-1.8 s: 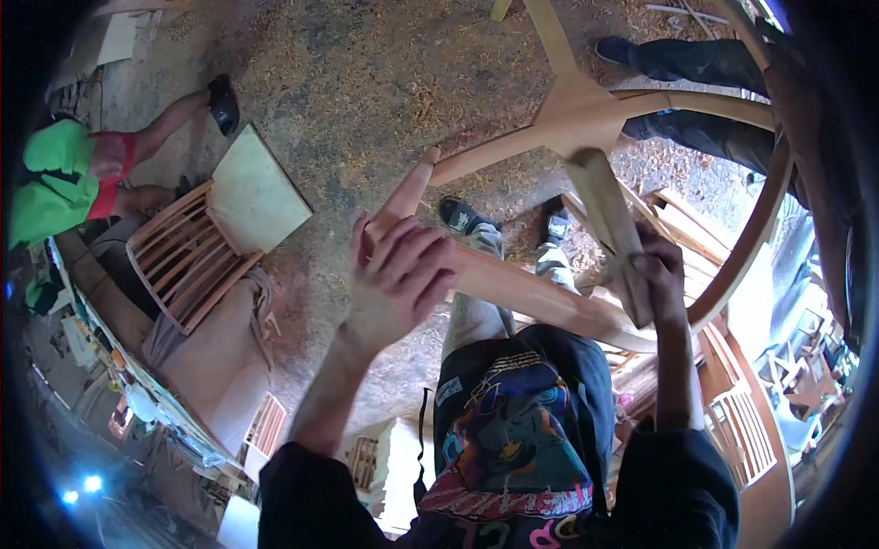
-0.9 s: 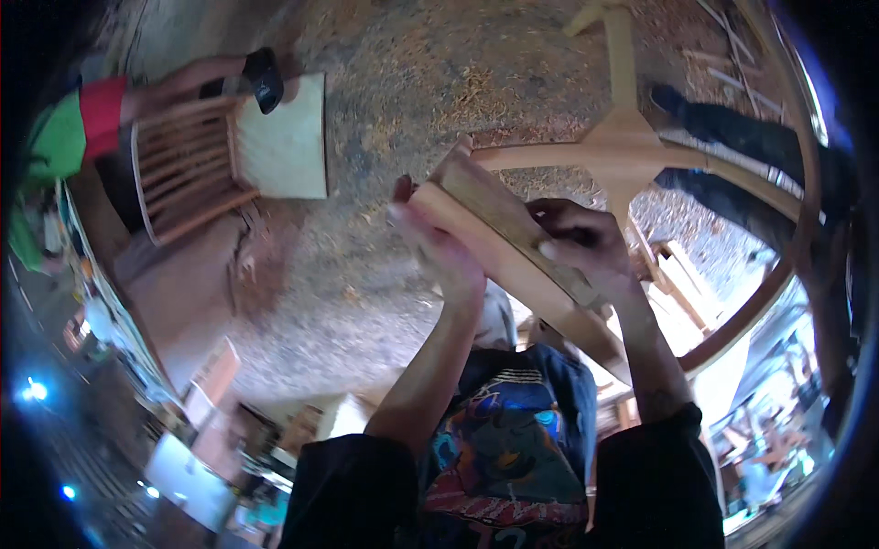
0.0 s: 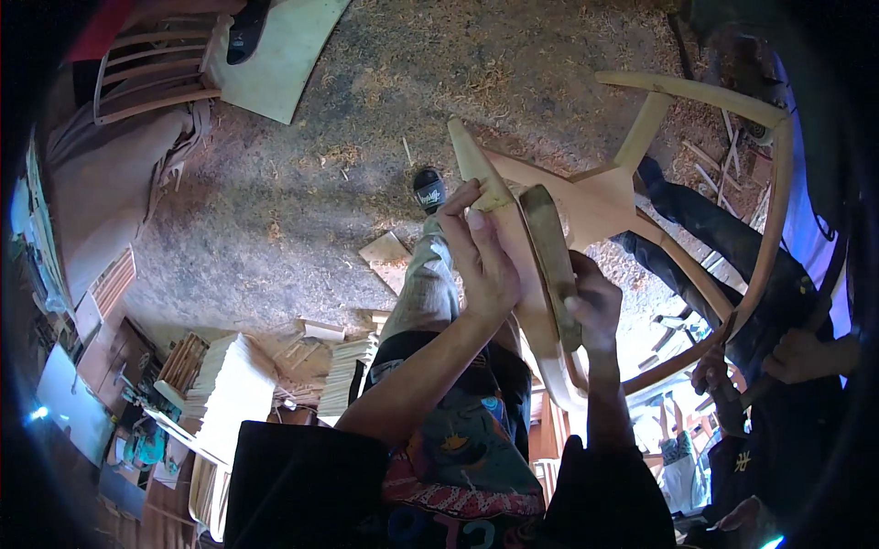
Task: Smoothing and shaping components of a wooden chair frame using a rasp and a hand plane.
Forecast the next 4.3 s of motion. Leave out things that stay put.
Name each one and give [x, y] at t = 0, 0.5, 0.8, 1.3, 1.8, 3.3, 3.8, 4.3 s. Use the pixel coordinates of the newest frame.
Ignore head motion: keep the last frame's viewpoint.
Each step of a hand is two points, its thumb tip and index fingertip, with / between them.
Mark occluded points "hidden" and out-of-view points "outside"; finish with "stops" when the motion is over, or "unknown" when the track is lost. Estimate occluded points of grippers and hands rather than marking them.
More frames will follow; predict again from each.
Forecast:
wooden hand plane: [552, 264] [550, 243] [554, 255] [561, 268] [565, 262] [553, 199] [551, 183] [539, 130]
wooden chair frame: [602, 200] [593, 203] [595, 201] [592, 202] [593, 209] hidden [593, 192] [611, 182]
left hand: [470, 213]/[475, 191] [480, 211]/[476, 187] [482, 212]/[478, 190] [488, 213]/[484, 192] [490, 216]/[485, 192] unknown
right hand: [559, 290]/[561, 279] [563, 282]/[565, 270] [567, 294]/[565, 279] [573, 312]/[571, 290] [571, 293]/[573, 282] [563, 243]/[566, 228] [568, 243]/[574, 230] [570, 194]/[567, 177]

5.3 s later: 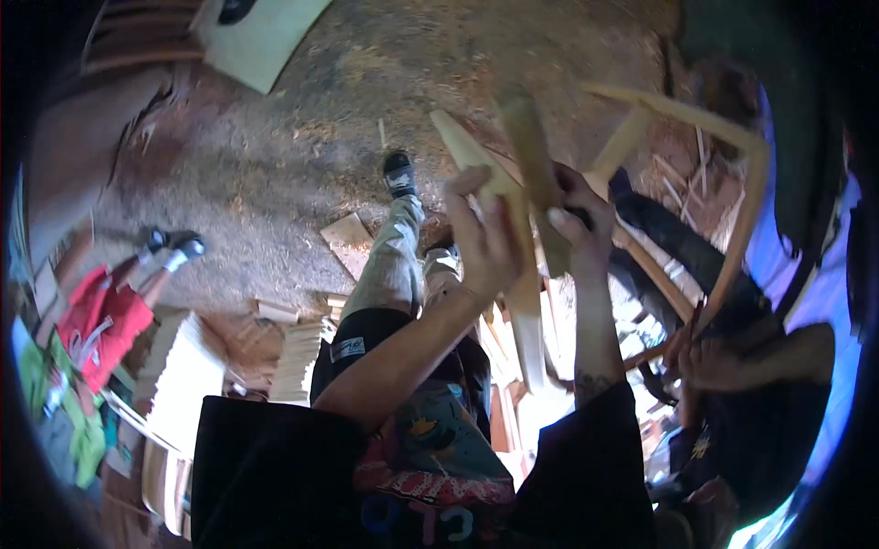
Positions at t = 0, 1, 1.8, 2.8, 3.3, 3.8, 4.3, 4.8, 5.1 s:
wooden hand plane: [536, 178] [541, 221] [579, 309] [544, 196] [551, 191] [556, 198] [559, 150] [558, 211] [557, 205]
wooden chair frame: [599, 195] [579, 203] [590, 206] [585, 190] [593, 191] [605, 186] [622, 188] [604, 184] [605, 176]
left hand: [494, 198]/[481, 173] [483, 205]/[480, 178] [495, 184]/[484, 163] [491, 197]/[485, 168] [506, 199]/[498, 174] [515, 201]/[502, 177] stops
right hand: [549, 215]/[552, 205] [544, 258]/[557, 235] [571, 350]/[571, 334] [562, 240]/[554, 230] [561, 241]/[560, 224] [563, 236]/[565, 219] [564, 223]/[567, 216] [566, 255]/[566, 238] [564, 239]/[564, 229]

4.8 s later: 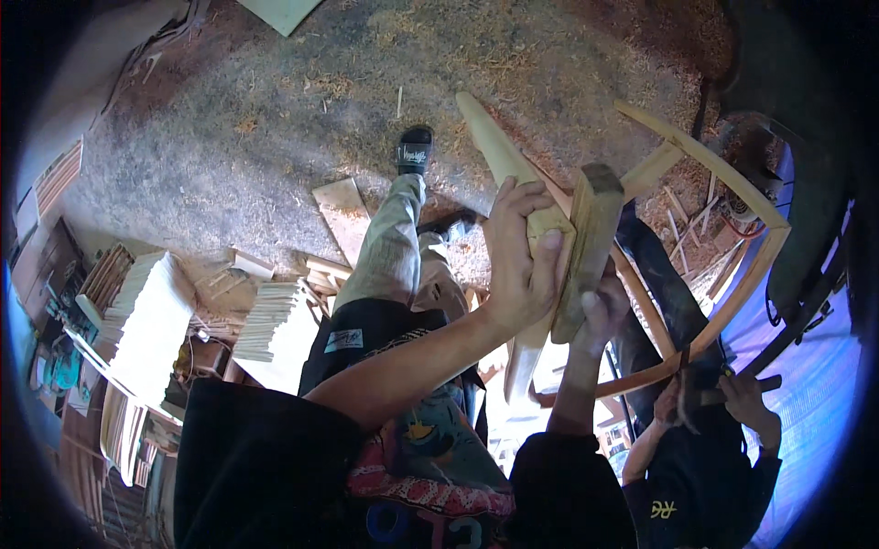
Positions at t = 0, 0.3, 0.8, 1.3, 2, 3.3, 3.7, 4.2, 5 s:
wooden hand plane: [588, 247] [588, 241] [591, 212] [559, 199] [630, 301] [570, 439] [547, 445] [425, 429] [573, 303]
wooden chair frame: [621, 213] [623, 206] [616, 216] [594, 221] [581, 221] stops
left hand: [554, 234]/[542, 200] [554, 233]/[543, 200] [553, 226]/[542, 196] [516, 223]/[522, 197] [546, 268]/[560, 210] [289, 277]/[266, 248] outside unknown
right hand: [587, 296]/[587, 275] [588, 279]/[588, 266] [584, 271]/[578, 262] [561, 256]/[575, 241] [620, 341]/[617, 319] [572, 463]/[570, 421] [555, 468]/[548, 433] [434, 464]/[417, 410] [533, 378]/[570, 298]

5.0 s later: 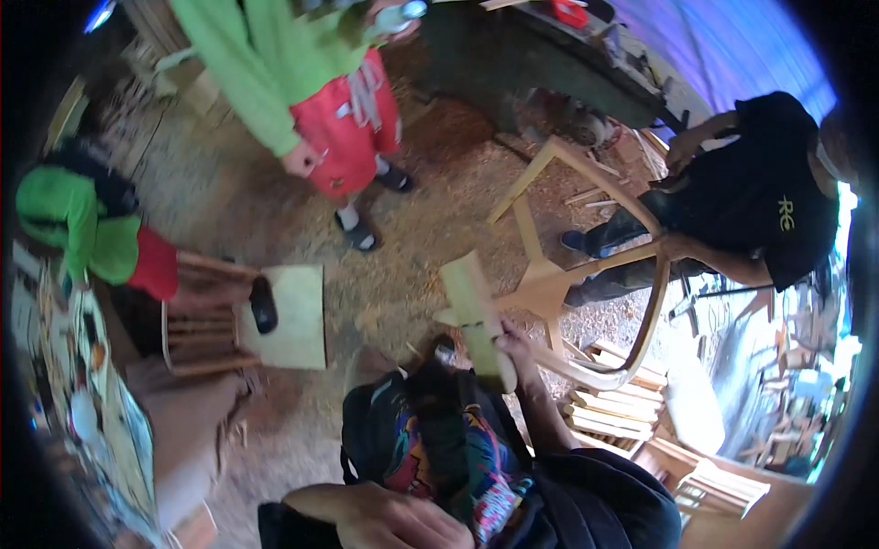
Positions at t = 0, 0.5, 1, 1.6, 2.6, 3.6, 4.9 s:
wooden hand plane: [477, 318] [332, 173] [475, 214] [565, 200] [568, 191] [568, 189] [516, 177]
left hand: outside [322, 174]/[325, 149] [440, 215]/[465, 224] [513, 127]/[530, 127] [573, 175]/[565, 183] [583, 177]/[570, 189] [586, 174]/[570, 185]
right hand: [496, 347]/[483, 319] [356, 228]/[362, 173] [498, 233]/[479, 219] [582, 214]/[571, 190] [582, 188]/[571, 205] [583, 187]/[577, 205] [530, 177]/[522, 194]

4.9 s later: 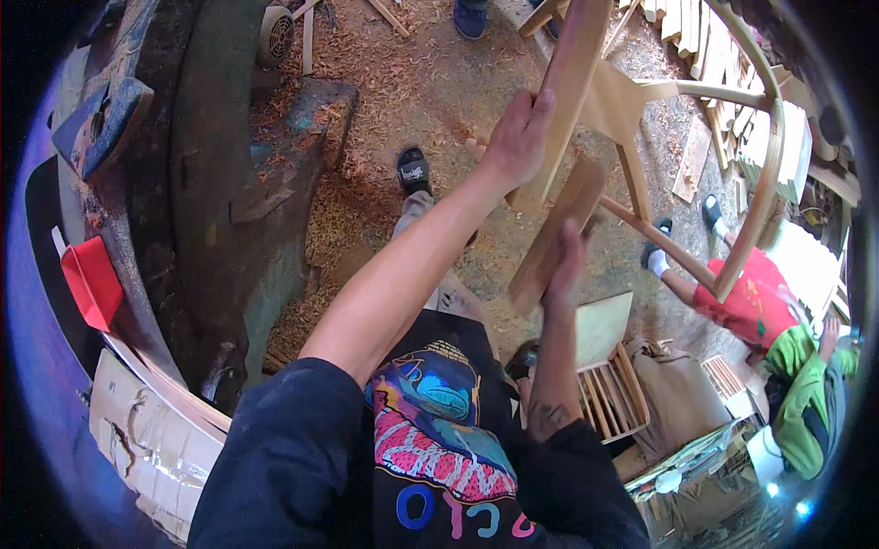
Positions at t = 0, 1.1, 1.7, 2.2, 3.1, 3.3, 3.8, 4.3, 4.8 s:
wooden hand plane: [558, 233] [586, 137] [585, 193] [544, 228] [538, 231] [556, 218] [538, 219] [569, 139] [549, 233]
left hand: [548, 93]/[541, 111] [545, 94]/[537, 108] [551, 97]/[540, 109] [551, 96]/[540, 110] [538, 90]/[534, 109] stops
right hand: [570, 220]/[572, 209] [593, 110]/[594, 102] [597, 170]/[600, 165] [547, 211]/[568, 200] [551, 218]/[554, 196] [567, 200]/[564, 183] [540, 207]/[558, 182] [581, 108]/[578, 95] [560, 219]/[559, 203]

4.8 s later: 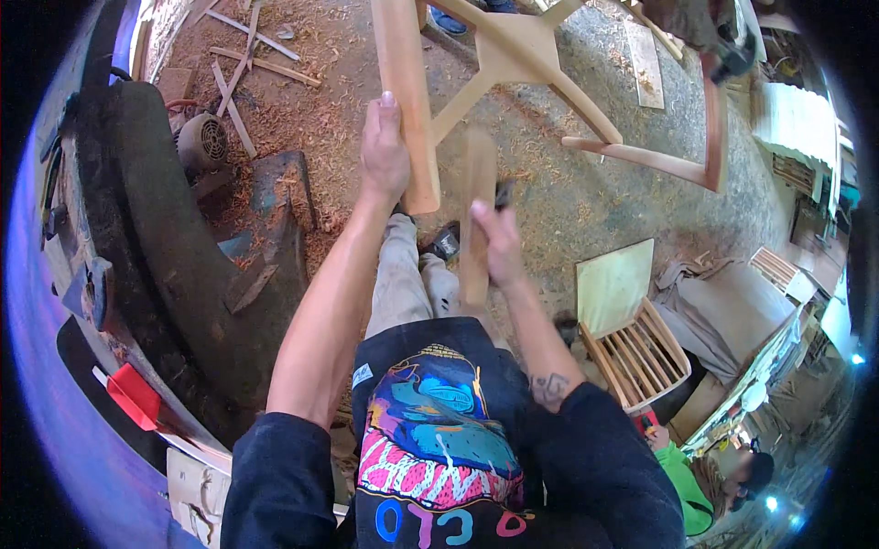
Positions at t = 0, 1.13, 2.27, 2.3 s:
wooden hand plane: [477, 215] [450, 118] [460, 115] [462, 127]
left hand: [385, 96]/[407, 112] [395, 93]/[412, 111] [411, 93]/[419, 112] [412, 93]/[421, 112]
right hand: [475, 198]/[479, 180] [441, 98]/[456, 76] [455, 104]/[462, 87] [457, 112]/[463, 94]

